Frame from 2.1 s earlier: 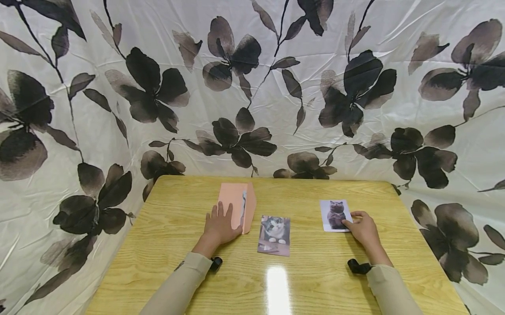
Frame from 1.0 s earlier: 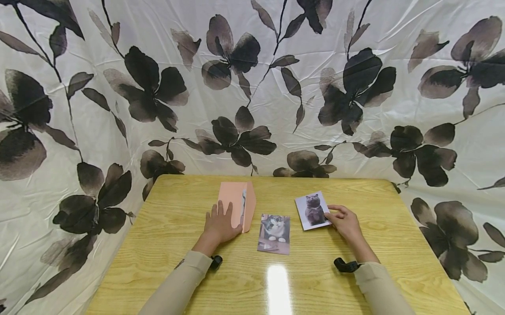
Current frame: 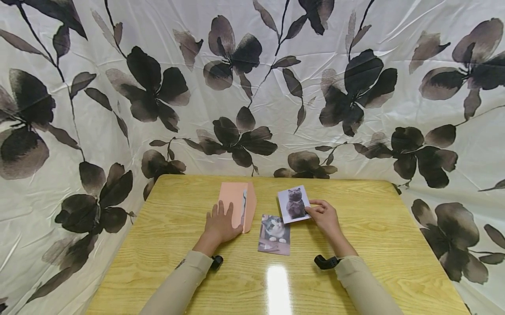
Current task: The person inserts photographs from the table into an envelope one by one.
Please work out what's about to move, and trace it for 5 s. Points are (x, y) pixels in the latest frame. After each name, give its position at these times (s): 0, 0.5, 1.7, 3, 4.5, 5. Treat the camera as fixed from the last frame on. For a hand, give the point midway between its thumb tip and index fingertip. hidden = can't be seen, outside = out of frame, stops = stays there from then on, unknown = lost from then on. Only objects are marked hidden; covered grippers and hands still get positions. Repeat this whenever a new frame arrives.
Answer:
dark gray cat photo: (294, 204) (283, 203) (262, 207) (257, 207) (254, 208) (253, 207)
right hand: (299, 204) (288, 203) (267, 203) (262, 200) (258, 204) (257, 201)

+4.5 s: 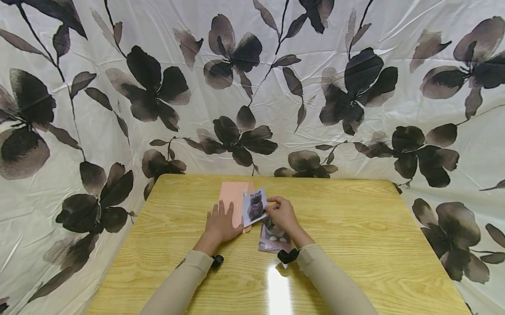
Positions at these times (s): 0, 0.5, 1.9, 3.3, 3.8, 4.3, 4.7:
right hand: (258, 203) (257, 200) (247, 203) (243, 208) stops

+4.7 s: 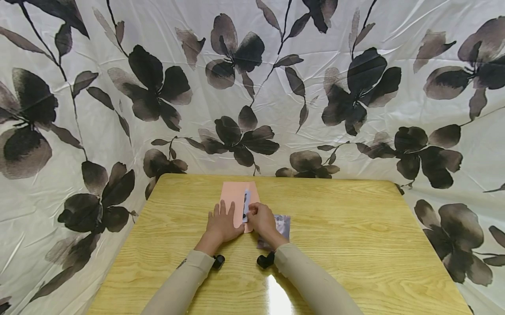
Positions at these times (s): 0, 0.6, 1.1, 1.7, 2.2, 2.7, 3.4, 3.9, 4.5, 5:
gray and white cat photo: (281, 227) (281, 227) (281, 227) (281, 227) (281, 227) (281, 227) (281, 227) (281, 227) (281, 227) (269, 235)
right hand: (241, 210) (239, 209) (239, 209) (238, 210) (239, 210) (248, 209) (266, 213) (277, 218) (280, 229) (276, 233)

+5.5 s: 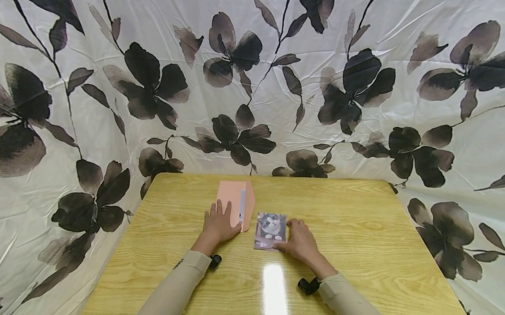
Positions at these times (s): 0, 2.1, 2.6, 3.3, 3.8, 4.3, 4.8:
gray and white cat photo: (270, 231) (272, 223) (276, 218) (278, 204) (274, 197) (273, 192) (265, 192)
right hand: (273, 233) (274, 230) (274, 227) (277, 213) (273, 206) (270, 202) (264, 201)

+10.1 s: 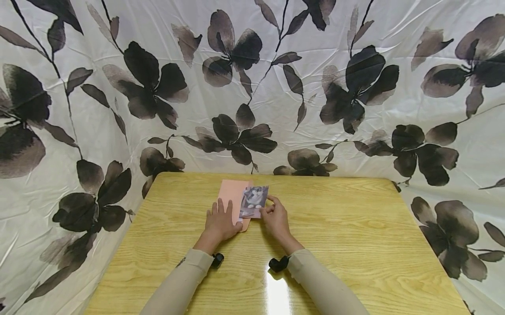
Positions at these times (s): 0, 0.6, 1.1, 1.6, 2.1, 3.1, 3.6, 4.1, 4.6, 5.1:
right hand: (256, 201) (254, 203) (249, 204) (246, 202) (245, 201) (244, 206) (241, 207) (239, 207) stops

